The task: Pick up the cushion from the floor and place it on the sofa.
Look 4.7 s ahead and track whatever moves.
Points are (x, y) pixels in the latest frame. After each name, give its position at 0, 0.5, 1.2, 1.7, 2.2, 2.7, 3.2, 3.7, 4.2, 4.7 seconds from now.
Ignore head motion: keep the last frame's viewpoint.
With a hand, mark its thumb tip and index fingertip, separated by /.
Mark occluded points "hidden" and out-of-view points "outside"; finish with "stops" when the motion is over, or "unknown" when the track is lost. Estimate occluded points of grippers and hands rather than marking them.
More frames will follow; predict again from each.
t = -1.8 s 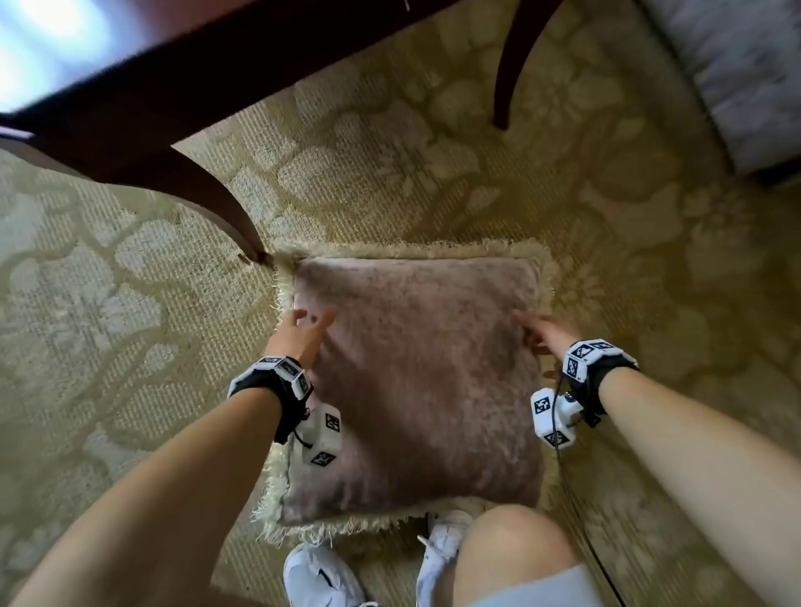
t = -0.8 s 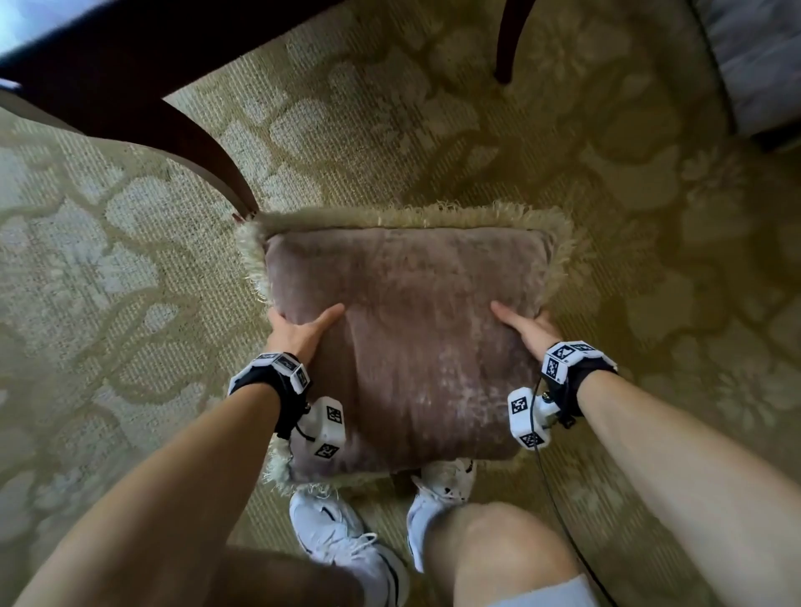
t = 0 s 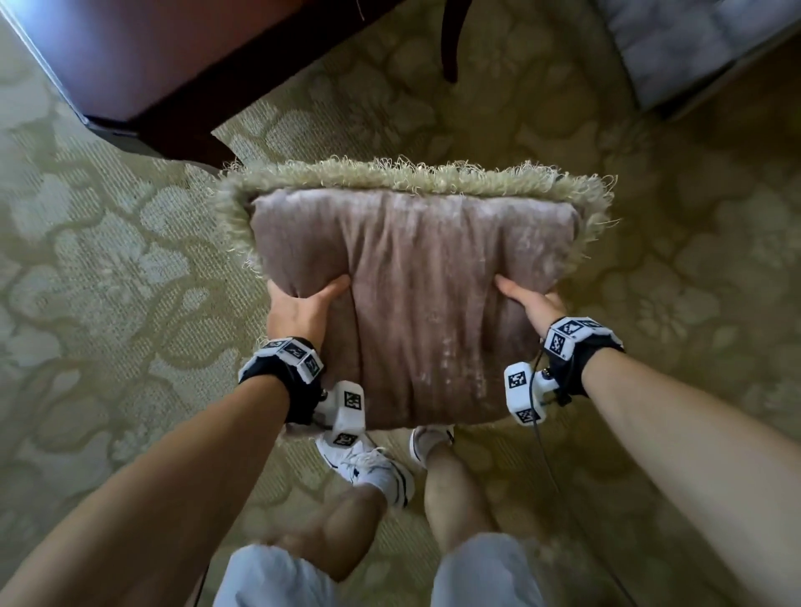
mauve velvet fringed cushion: (416, 300) (601, 156) hidden hidden hidden hidden hidden hidden outside outside
left hand: (344, 276)/(282, 271) outside/(241, 116) unknown
right hand: (496, 270)/(532, 290) (798, 110)/(779, 194) unknown

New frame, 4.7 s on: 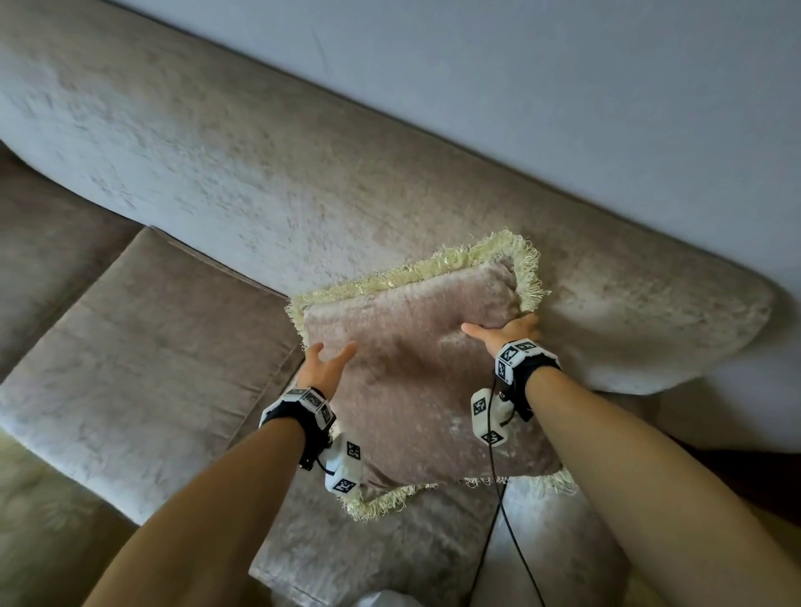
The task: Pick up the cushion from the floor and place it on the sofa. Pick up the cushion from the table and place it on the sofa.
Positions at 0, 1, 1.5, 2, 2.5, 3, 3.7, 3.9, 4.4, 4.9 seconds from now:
mauve velvet fringed cushion: (419, 378) (417, 358) stops
left hand: (356, 340)/(321, 343) outside outside unknown
right hand: (462, 323)/(534, 318) (166, 408)/(219, 334) outside outside outside outside outside outside outside outside

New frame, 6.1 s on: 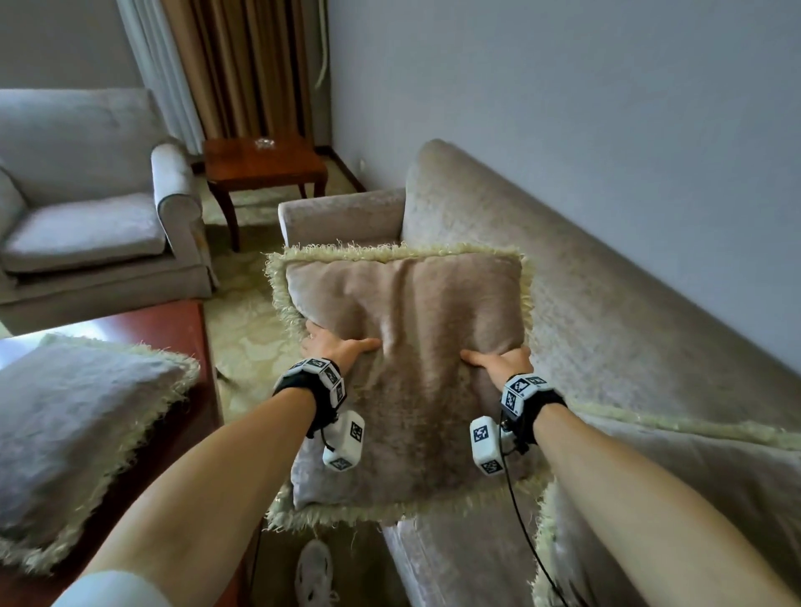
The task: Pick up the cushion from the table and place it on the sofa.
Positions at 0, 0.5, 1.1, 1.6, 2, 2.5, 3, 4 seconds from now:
mauve velvet fringed cushion: (407, 379) (416, 310) (482, 296) (490, 310) (497, 311) (495, 317) (494, 316) (483, 304)
left hand: (380, 338)/(308, 322) (392, 255)/(348, 249) (469, 236)/(430, 237) (482, 252)/(448, 253) (477, 275)/(444, 273) (483, 275)/(455, 270) (483, 279)/(462, 268) (483, 238)/(477, 223)
right hand: (462, 350)/(512, 352) (459, 275)/(510, 292) (525, 265)/(560, 289) (535, 285)/(575, 307) (526, 302)/(568, 321) (518, 309)/(561, 332) (515, 312)/(553, 331) (530, 269)/(555, 266)

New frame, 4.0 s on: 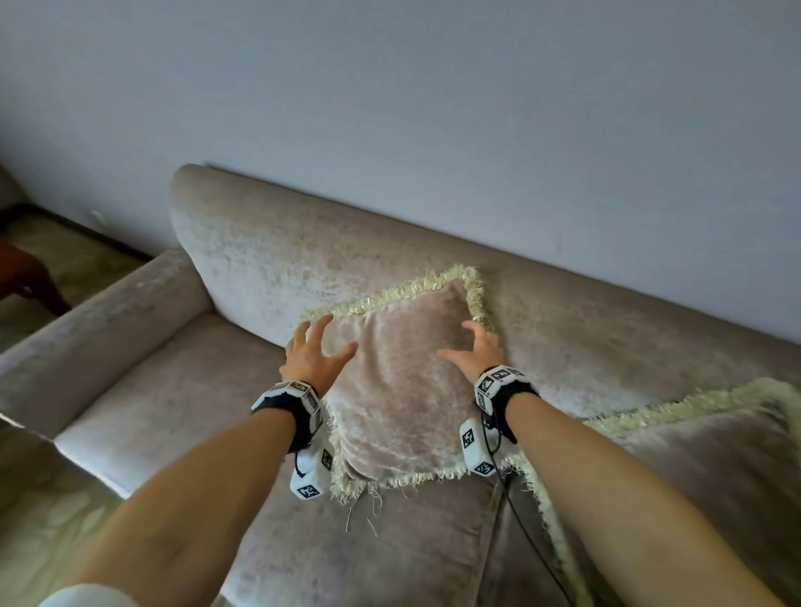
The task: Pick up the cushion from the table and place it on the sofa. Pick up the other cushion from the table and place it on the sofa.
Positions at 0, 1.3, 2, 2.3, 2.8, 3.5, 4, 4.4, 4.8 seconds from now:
left hand: (355, 342)/(330, 316) outside unknown
right hand: (439, 354)/(460, 326) outside outside outside outside outside outside outside outside

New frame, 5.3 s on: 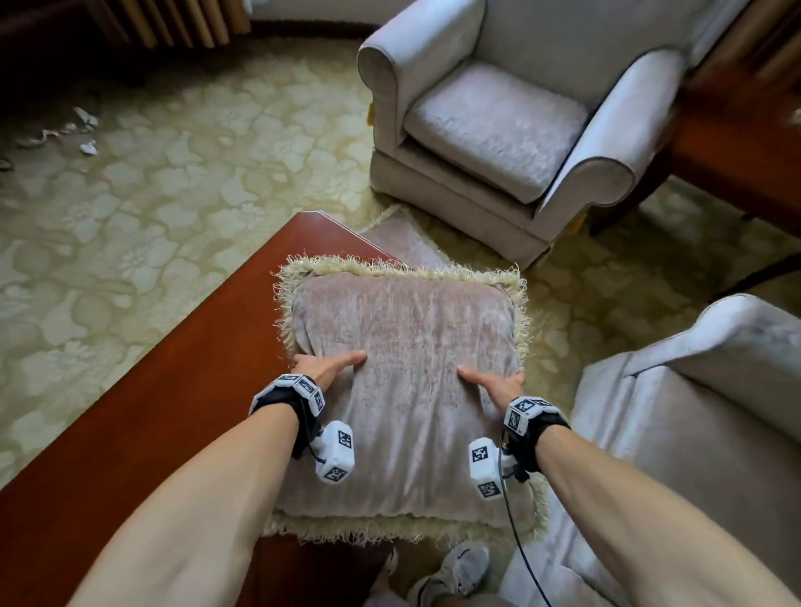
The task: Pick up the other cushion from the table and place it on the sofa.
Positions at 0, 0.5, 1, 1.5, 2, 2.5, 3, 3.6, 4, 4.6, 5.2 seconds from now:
mauve velvet fringed cushion: (407, 398) (605, 431) outside outside outside outside outside outside outside outside outside
left hand: (369, 346)/(298, 359) (575, 357)/(474, 334) outside/(693, 294) outside outside outside outside outside outside outside outside
right hand: (455, 369)/(525, 373) (681, 420)/(691, 445) outside outside outside outside outside outside outside outside outside

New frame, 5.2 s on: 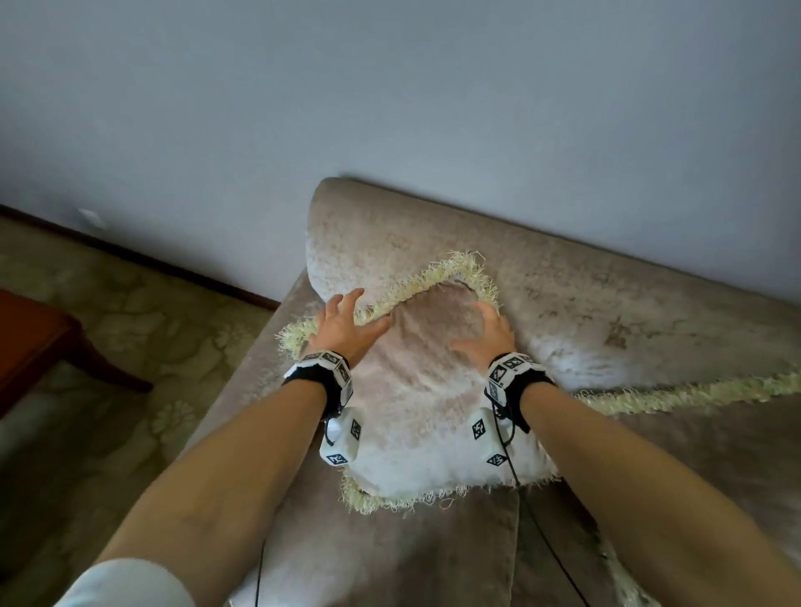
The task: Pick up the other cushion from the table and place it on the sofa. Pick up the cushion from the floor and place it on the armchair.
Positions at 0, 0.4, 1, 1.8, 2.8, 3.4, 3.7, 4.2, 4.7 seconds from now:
left hand: (394, 316)/(362, 289) (320, 370)/(274, 338) outside unknown
right hand: (454, 344)/(472, 306) (408, 365)/(428, 316) (143, 540)/(148, 449) unknown

